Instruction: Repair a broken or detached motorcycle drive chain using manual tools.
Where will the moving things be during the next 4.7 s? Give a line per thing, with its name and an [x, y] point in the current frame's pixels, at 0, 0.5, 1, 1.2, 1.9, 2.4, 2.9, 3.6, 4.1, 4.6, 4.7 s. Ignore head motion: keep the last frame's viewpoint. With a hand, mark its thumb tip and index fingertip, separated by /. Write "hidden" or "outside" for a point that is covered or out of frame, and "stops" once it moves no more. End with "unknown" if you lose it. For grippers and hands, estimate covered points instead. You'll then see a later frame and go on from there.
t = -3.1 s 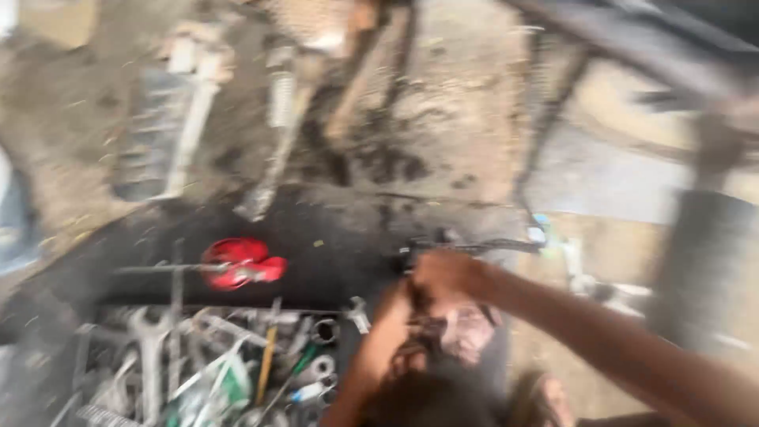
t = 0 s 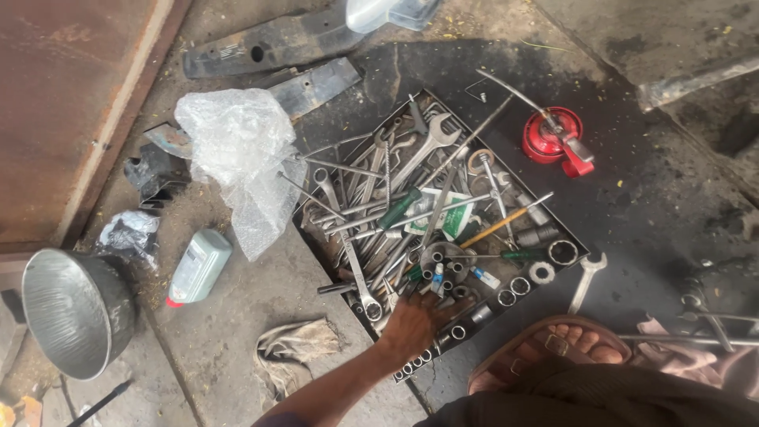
chain breaker tool with rod handles: hidden hidden hidden hidden [738, 334] [744, 330] [736, 335] [735, 352] [755, 337] [728, 317] [724, 307]
long steel tube wrench: [453, 313] [453, 315] [700, 310] outside outside outside outside outside outside outside [755, 353]
left hand: [443, 329]/[475, 302] [439, 322]/[446, 305] unknown

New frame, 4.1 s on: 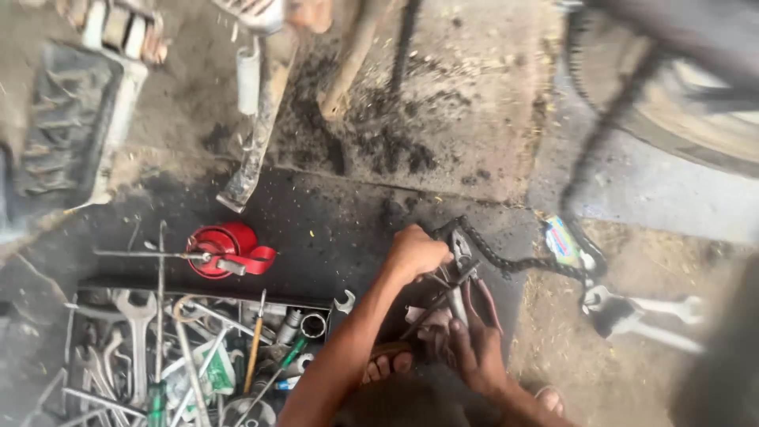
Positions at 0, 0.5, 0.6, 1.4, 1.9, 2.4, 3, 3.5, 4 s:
chain breaker tool with rod handles: [439, 255] [417, 256] [411, 252] [398, 241] [390, 236] [388, 235] [385, 236] [358, 235] [347, 248]
long steel tube wrench: [459, 314] [446, 288] [437, 284] [400, 293] [390, 286] [386, 283] [363, 279] [363, 296] [340, 348]
left hand: [448, 252]/[432, 261] [420, 226]/[394, 240] [420, 226]/[398, 249] [411, 230]/[407, 232] [404, 222]/[388, 226] [405, 218]/[382, 231] [403, 224]/[392, 228] [368, 211]/[365, 224] [366, 263]/[350, 240]
right hand: [460, 319]/[464, 286] [435, 333]/[439, 305] [434, 332]/[436, 304] [395, 305]/[400, 319] [391, 293]/[391, 309] [381, 285]/[391, 307] [355, 281]/[353, 292] [357, 299]/[364, 309] [348, 336]/[344, 342]

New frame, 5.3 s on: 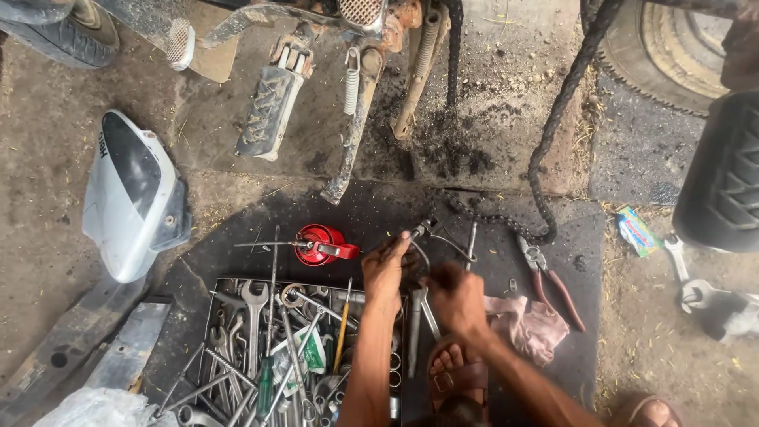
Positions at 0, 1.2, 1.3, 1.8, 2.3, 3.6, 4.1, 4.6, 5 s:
chain breaker tool with rod handles: [410, 242] [419, 244] [421, 246] [419, 244] [424, 247] [426, 248] [428, 250] stops
left hand: [406, 237]/[406, 241] [416, 238]/[418, 238] [415, 235]/[417, 237] [413, 236]/[416, 239] [416, 238]/[420, 242] [425, 260]/[423, 253] [421, 258]/[420, 250] [417, 251]/[418, 249] [428, 261]/[430, 250]
right hand: [429, 278]/[428, 270] [446, 276]/[445, 276] [450, 273]/[448, 270] [446, 269]/[441, 268] [446, 269]/[444, 263] [457, 268]/[455, 271] [460, 274]/[459, 268] [456, 274]/[455, 273] [451, 263]/[450, 277]

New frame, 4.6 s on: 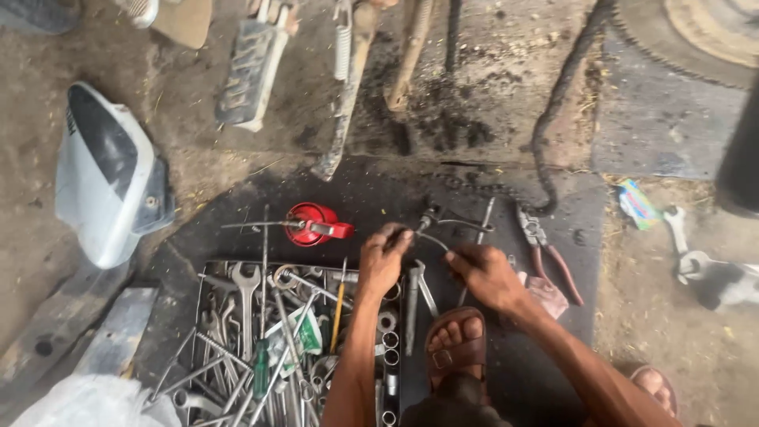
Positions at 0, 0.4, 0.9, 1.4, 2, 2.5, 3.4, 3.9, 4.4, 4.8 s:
black motorcycle drive chain: [538, 136] [538, 136] [538, 136] [538, 136] [538, 136] [538, 136] [538, 136] [538, 136] [602, 107] [616, 130]
chain breaker tool with rod handles: [417, 229] [421, 233] [432, 237] [427, 239] [408, 230] [421, 232] [428, 218] [469, 210] [533, 200] [516, 198]
red-handled pliers: [543, 250] [543, 250] [543, 250] [528, 249] [499, 312] [485, 313] [539, 251] [586, 267] stops
left hand: [407, 232]/[408, 230] [419, 242]/[421, 231] [433, 248]/[433, 234] [421, 247]/[420, 240] [402, 246]/[408, 229] [412, 240]/[419, 222] [430, 219]/[430, 211] [483, 231]/[453, 184] [554, 257]/[550, 211] [500, 169]/[490, 164]
right hand: [448, 256]/[447, 255] [443, 244]/[442, 259] [464, 254]/[466, 253] [508, 272]/[533, 265] [481, 291]/[467, 296] [478, 284]/[472, 289] [513, 255]/[543, 241] [516, 225]/[507, 224] [564, 204]/[532, 201] [548, 218]/[501, 210]

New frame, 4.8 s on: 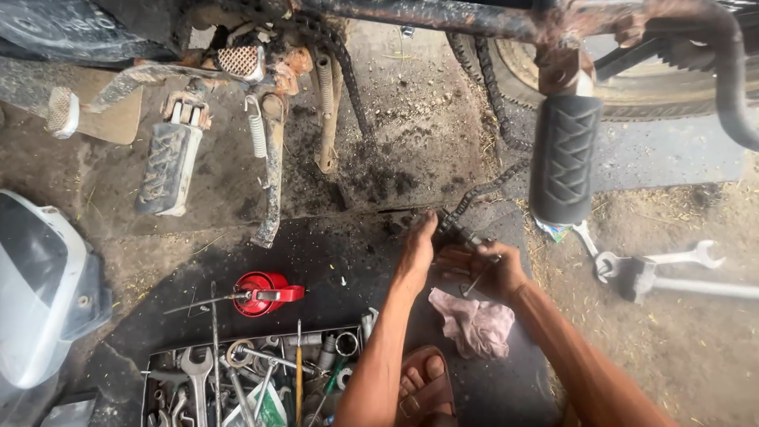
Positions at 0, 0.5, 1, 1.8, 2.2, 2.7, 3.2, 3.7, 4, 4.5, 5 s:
black motorcycle drive chain: [519, 164] [540, 159] [544, 157] [504, 173] [489, 195] [489, 195] [526, 155] [537, 146] [537, 146] [533, 152] [541, 159]
chain breaker tool with rod handles: [453, 235] [452, 235] [455, 231] [454, 228] [455, 227] [468, 235] [464, 229] [462, 230] [461, 229] [467, 233] [472, 232]
left hand: [432, 212]/[426, 208] [440, 218]/[444, 214] [457, 230]/[453, 227] [460, 229]/[450, 220] [423, 322]/[408, 312] [448, 327]/[424, 319] [455, 200]/[460, 199] [458, 205]/[464, 207] [456, 203]/[464, 205] [471, 214]/[473, 220] [477, 220]/[467, 233]
right hand: [481, 247]/[444, 247] [486, 261]/[475, 266] [468, 273]/[464, 269] [476, 265]/[471, 265] [475, 269]/[473, 268] [490, 279]/[489, 278] [489, 268]/[485, 257] [490, 268]/[482, 263] [487, 271]/[481, 260] [485, 280]/[487, 269] [484, 265]/[482, 266]

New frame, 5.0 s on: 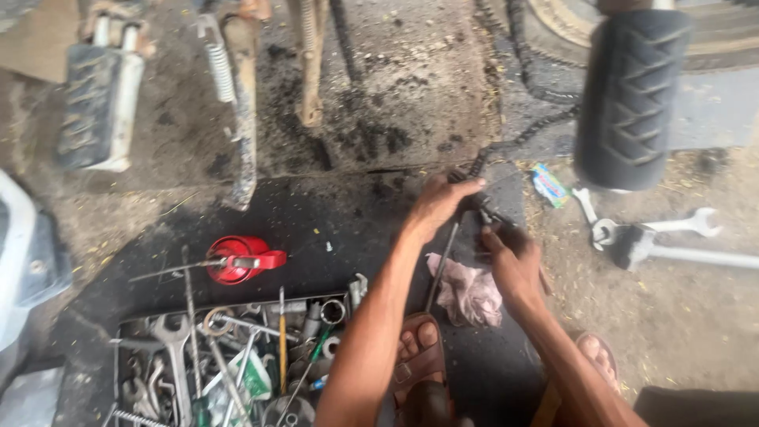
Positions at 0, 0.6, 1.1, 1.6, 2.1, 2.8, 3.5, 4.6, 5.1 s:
black motorcycle drive chain: [567, 115] [543, 97] [516, 72] [513, 76] [541, 71] [555, 103] [546, 121] [540, 124] [544, 129]
chain breaker tool with rod handles: [472, 199] [481, 208] [494, 206] [490, 200] [488, 180] [461, 204] [458, 213] [449, 220] [450, 220]
left hand: [479, 185]/[466, 200] [480, 182]/[468, 197] [476, 185]/[470, 191] [476, 177]/[468, 186] [474, 180]/[466, 192] [485, 218]/[469, 200] [449, 196]/[450, 201] stops
right hand: [483, 236]/[481, 237] [492, 213]/[494, 222] [497, 215]/[512, 217] [487, 205]/[508, 204] [507, 191]/[506, 182] [488, 255]/[496, 262] [506, 229]/[502, 225] [480, 230]/[497, 196] [468, 234]/[480, 217]

